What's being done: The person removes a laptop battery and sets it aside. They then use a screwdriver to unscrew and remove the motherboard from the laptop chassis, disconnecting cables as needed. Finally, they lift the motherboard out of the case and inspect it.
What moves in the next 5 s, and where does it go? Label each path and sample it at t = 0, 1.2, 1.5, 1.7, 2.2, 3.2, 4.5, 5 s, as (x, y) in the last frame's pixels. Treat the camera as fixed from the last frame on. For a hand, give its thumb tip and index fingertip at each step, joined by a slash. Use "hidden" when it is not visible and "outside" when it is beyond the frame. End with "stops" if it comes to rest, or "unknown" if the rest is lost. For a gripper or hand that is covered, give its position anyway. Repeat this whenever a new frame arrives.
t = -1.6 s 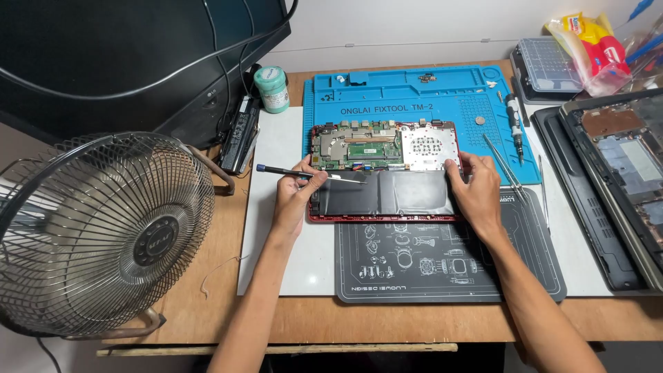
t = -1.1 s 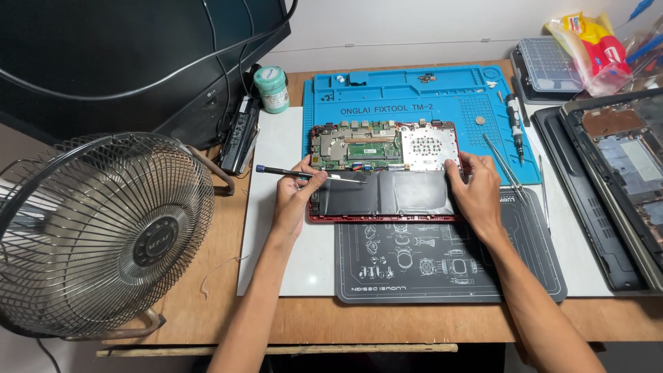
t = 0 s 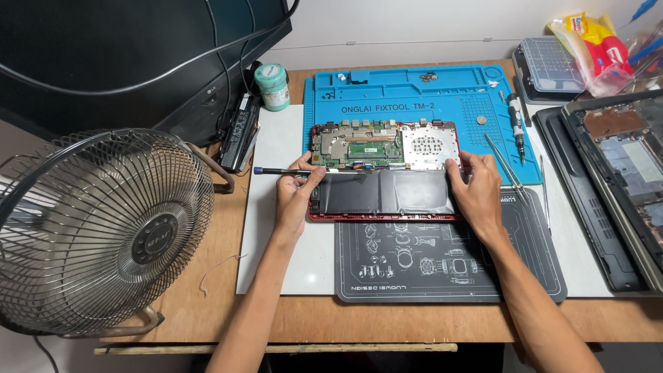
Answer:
black screwdriver with blue cap: (304, 172) (339, 201) (351, 210) (365, 213) (386, 216) (393, 216) (437, 161) (450, 157)
left hand: (324, 167)/(319, 172) (358, 190)/(351, 186) (362, 191)/(356, 186) (360, 193)/(366, 189) (369, 199)/(371, 191) (361, 194)/(367, 186) (340, 181)/(337, 170) (341, 177)/(333, 158)
right hand: (448, 162)/(459, 155) (410, 195)/(414, 171) (379, 233)/(376, 213) (379, 236)/(373, 218) (387, 227)/(384, 215) (383, 220)/(381, 214) (403, 186)/(423, 180) (412, 180)/(434, 182)

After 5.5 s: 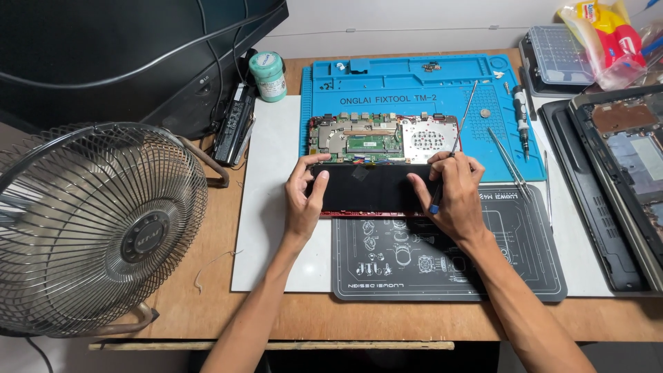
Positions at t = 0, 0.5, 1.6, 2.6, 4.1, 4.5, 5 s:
black flat laptop battery: (377, 188) (377, 188) (374, 183) (376, 186) (490, 160) (660, 152) outside
black screwdriver with blue cap: (452, 153) (452, 154) (423, 166) (420, 168) (558, 164) outside outside
left hand: (325, 171)/(329, 157) (322, 173)/(329, 161) (315, 165)/(319, 148) (317, 164)/(321, 147) (425, 145)/(421, 115) (588, 131)/(583, 112) (624, 142)/(640, 124)
right hand: (413, 174)/(433, 181) (413, 174)/(433, 181) (383, 212)/(410, 190) (386, 211)/(411, 194) (486, 196)/(533, 185) (631, 183)/outside outside

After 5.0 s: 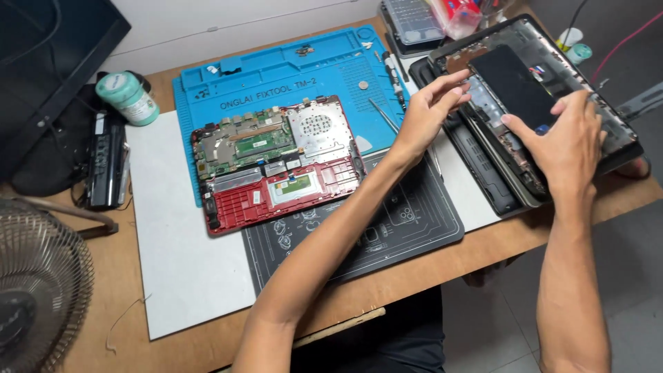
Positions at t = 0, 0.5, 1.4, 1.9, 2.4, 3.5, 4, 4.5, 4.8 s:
black flat laptop battery: (515, 90) (469, 81) stops
black screwdriver with blue cap: (575, 104) (490, 77) (358, 110) (354, 102) (357, 113) (350, 118) stops
left hand: (459, 90)/(469, 70) (250, 116)/(255, 100) (229, 169)/(233, 161) (269, 176)/(270, 165) (277, 171)/(276, 160) (271, 176)/(270, 169) (270, 177)/(272, 170) (275, 181)/(279, 163) (278, 180)/(278, 161)
right hand: (507, 118)/(560, 112) (444, 87)/(473, 97) (335, 140)/(347, 105) (342, 126)/(345, 99) (364, 126)/(352, 117) (307, 146)/(299, 143) (309, 155)/(302, 152) (307, 161)/(299, 154) (307, 161)/(298, 153)

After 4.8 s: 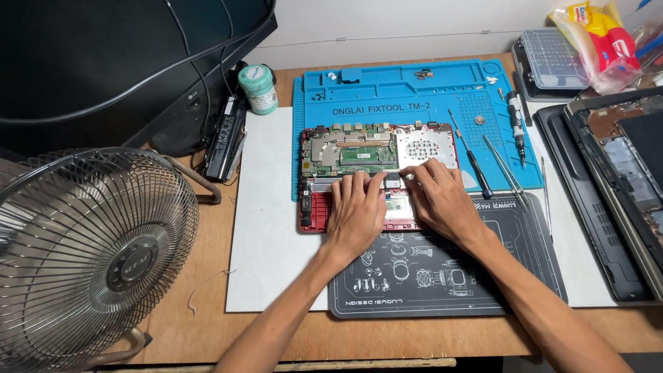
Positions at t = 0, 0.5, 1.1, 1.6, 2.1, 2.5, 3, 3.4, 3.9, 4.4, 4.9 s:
right hand: (410, 186)/(404, 176) (408, 185)/(403, 175) (407, 185)/(403, 175) (406, 185)/(403, 175) (412, 181)/(404, 176) (422, 177)/(406, 175) (415, 181)/(405, 176) (422, 187)/(410, 181) stops

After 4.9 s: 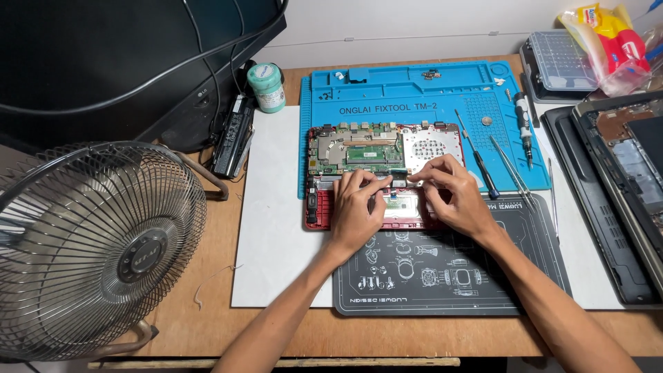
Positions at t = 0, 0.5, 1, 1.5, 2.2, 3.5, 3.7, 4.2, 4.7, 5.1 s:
left hand: (376, 196)/(389, 182) (379, 196)/(391, 170) (384, 198)/(395, 188) (375, 191)/(389, 179) (333, 170)/(338, 167) (357, 191)/(366, 178) (359, 190)/(366, 178) (373, 191)/(367, 176) (374, 193)/(369, 178) (367, 192)/(368, 178)
right hand: (427, 185)/(413, 181) (421, 192)/(415, 186) (416, 195)/(410, 181) (413, 194)/(405, 176) (410, 194)/(403, 176) (407, 199)/(401, 182) stops

